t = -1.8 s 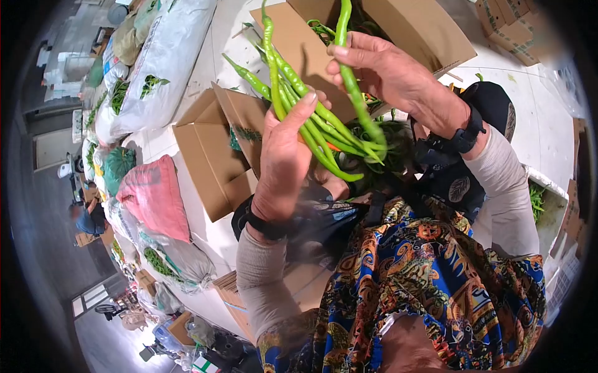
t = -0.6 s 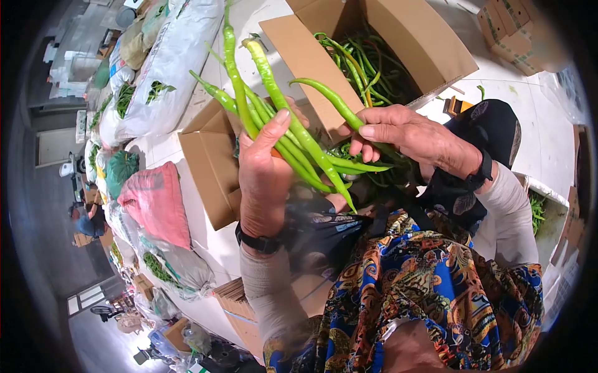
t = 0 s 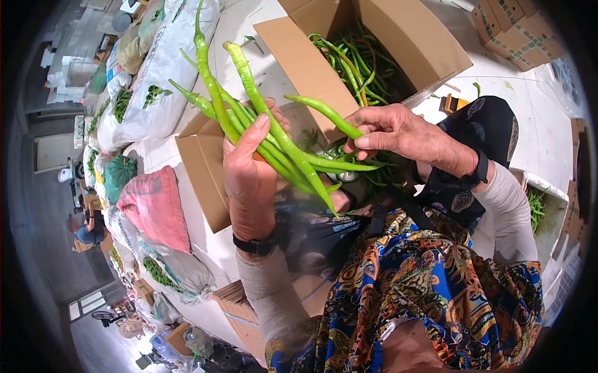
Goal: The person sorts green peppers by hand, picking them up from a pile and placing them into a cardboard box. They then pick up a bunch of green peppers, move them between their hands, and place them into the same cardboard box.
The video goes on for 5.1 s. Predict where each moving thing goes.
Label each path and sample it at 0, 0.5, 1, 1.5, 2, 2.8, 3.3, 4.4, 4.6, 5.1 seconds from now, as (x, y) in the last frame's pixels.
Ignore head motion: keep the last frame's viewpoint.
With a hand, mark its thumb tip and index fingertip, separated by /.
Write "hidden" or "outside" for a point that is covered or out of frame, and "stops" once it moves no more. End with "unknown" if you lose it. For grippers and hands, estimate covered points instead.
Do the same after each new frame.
bunch of green peppers with a red-tipped one: (264, 138) (274, 140) (291, 140) (296, 142) (299, 141) (305, 135) (312, 129) (327, 127) (336, 116) (333, 114)
left hand: (261, 120)/(265, 103) (272, 116)/(281, 106) (287, 116)/(294, 109) (274, 108)/(278, 97) (273, 108)/(274, 96) (279, 110)/(288, 97) (287, 107)/(290, 91) (280, 111)/(286, 82) (256, 113)/(259, 90) (292, 119)/(306, 104)
right hand: (359, 141)/(342, 137) (356, 163)/(352, 146) (329, 138)/(315, 142) (335, 143)/(328, 147) (328, 129)/(321, 135) (333, 132)/(320, 133) (324, 129)/(311, 117) (333, 144)/(313, 129) (343, 126)/(319, 114) (341, 117)/(319, 104)

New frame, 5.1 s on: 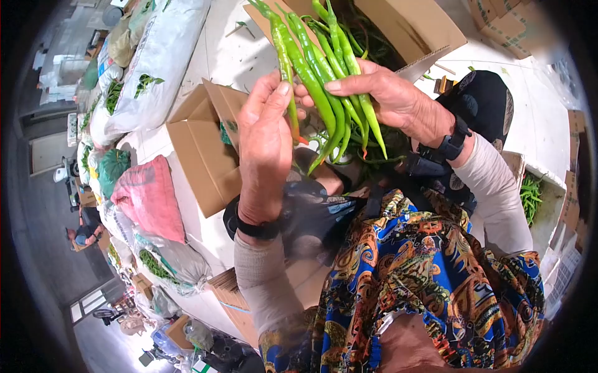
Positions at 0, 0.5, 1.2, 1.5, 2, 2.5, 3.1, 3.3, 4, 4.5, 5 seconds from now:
bunch of green peppers with a red-tipped one: (322, 82) (304, 74) (301, 86) (289, 80) (316, 103) (287, 76) (293, 94) (291, 96) (254, 101) (275, 99) (299, 100)
left hand: (280, 87)/(295, 73) (307, 83)/(303, 62) (306, 90)/(300, 74) (286, 85)/(281, 76) (310, 114)/(308, 113) (319, 80)/(315, 72) (301, 86)/(302, 78) (305, 87)/(303, 80) (262, 89)/(261, 77) (304, 99)/(307, 86) (329, 106)/(332, 90)
right hand: (331, 84)/(309, 74) (316, 99)/(297, 89) (320, 104)/(310, 104) (315, 99)/(300, 89) (348, 102)/(337, 102) (319, 112)/(308, 64) (334, 110)/(332, 116) (333, 109)/(333, 112) (367, 128)/(363, 116) (333, 80)/(328, 80) (317, 78)/(310, 82)

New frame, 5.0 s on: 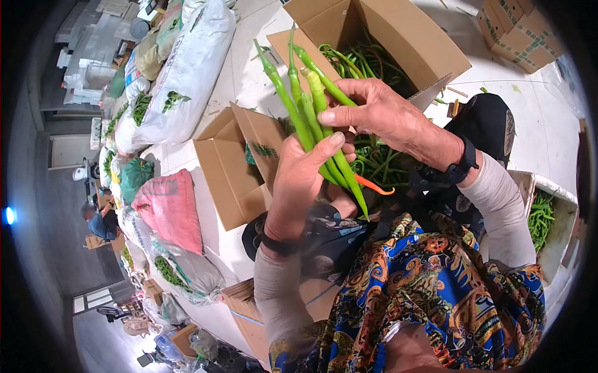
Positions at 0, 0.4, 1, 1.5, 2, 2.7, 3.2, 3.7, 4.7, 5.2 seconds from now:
bunch of green peppers with a red-tipped one: (316, 129) (325, 121) (304, 118) (286, 129) (287, 69) (367, 86) (367, 86) hidden hidden hidden
left hand: (338, 137)/(341, 123) (334, 129)/(344, 120) (334, 119)/(327, 103) (273, 109)/(285, 96) (282, 24)/(293, 17) (362, 65)/(360, 62) (236, 156)/(237, 153) (268, 190)/(265, 189) (290, 169)/(281, 169) (287, 165)/(275, 166)
right hand: (326, 115)/(322, 117) (334, 91)/(326, 92) (318, 103)/(297, 111) (385, 81)/(368, 90) (402, 107)/(394, 123) (394, 182)/(381, 177) (356, 184)/(352, 182) (265, 172)/(275, 161) (293, 175)/(298, 173) (289, 173)/(294, 171)

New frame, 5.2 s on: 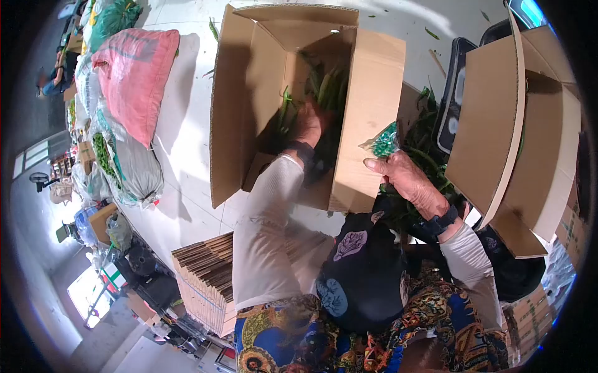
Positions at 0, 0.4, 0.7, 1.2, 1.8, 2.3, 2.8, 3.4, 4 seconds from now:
small open cardboard box with green tape: (304, 107) (304, 107) (306, 108) (312, 124) (431, 358) stops
bunch of long green peppers: (313, 107) (305, 105) (310, 85) (212, 104) hidden (506, 265) (494, 264) (461, 330) (481, 330)
slender dark green pepper: hidden hidden hidden hidden outside (521, 251) (519, 243) (489, 291) (525, 283)
left hand: (332, 111)/(314, 100) (327, 114)/(315, 107) (313, 102)/(309, 96) (234, 108)/(236, 95) unknown
right hand: (368, 162)/(364, 152) (367, 163)/(362, 155) (368, 162)/(363, 159) (372, 170)/(366, 166) (508, 281)/(484, 262) (515, 299)/(466, 295) (433, 207)/(427, 205) (391, 195)/(390, 190) (498, 348)/(488, 335)

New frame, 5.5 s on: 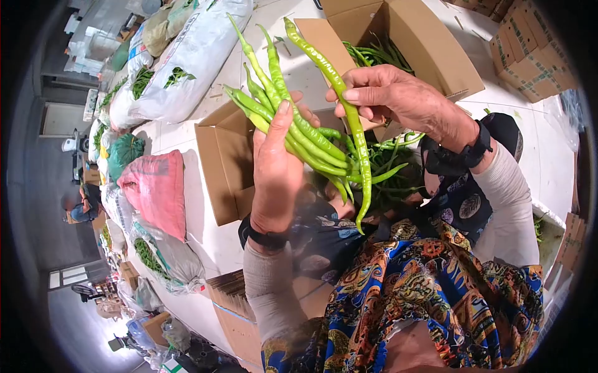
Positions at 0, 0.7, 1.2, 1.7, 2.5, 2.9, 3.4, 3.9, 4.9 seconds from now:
bunch of long green peppers: (297, 131) (316, 139) (302, 141) (294, 146) (291, 156) (270, 153) (305, 146) (311, 135) (303, 147)
long yellow-green pepper: (349, 104) (364, 94) (364, 96) (388, 125) (406, 116) (406, 123) (347, 125) (350, 123) (390, 113)
thick bright green pepper: (285, 98) (317, 103) (353, 122) (375, 165) hidden hidden hidden hidden hidden
slender dark green pepper: (327, 133) (344, 143) (326, 137) (322, 145) (352, 124) (375, 139) hidden hidden hidden
left hand: (288, 107)/(297, 96) (316, 117)/(320, 100) (301, 115)/(310, 103) (294, 124)/(302, 97) (305, 132)/(304, 101) (251, 121)/(264, 84) (287, 114)/(294, 85) (292, 108)/(294, 94) (281, 99)/(292, 92)
right hand: (346, 95)/(339, 105) (338, 89)/(340, 95) (331, 98)/(327, 98) (364, 144)/(364, 138) (389, 135)/(390, 141) (396, 141)/(384, 135) (327, 152)/(333, 148) (336, 140)/(329, 141) (369, 127)/(367, 135)

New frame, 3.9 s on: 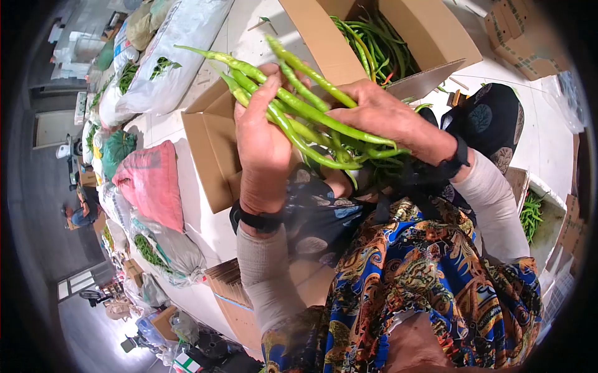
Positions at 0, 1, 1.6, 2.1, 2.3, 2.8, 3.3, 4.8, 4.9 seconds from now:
bunch of long green peppers: (294, 110) (288, 124) (303, 117) (328, 95) (354, 90) (386, 70) (419, 80) (309, 16) (293, 42)
long yellow-green pepper: (338, 95) (383, 82) (318, 97) hidden hidden hidden hidden hidden hidden
left hand: (272, 82)/(274, 67) (259, 74)/(273, 66) (272, 76)/(281, 70) (250, 62)/(265, 49) (278, 76)/(288, 61) (353, 121)/(353, 120) (309, 86)/(329, 89) (312, 49)/(306, 18) (318, 59)/(309, 48)
right hand: (323, 114)/(316, 116) (360, 98)/(359, 107) (311, 146)/(316, 122) (317, 98)/(310, 106) (355, 77)/(322, 78) (396, 55)/(347, 43) (433, 38)/(408, 29) outside outside

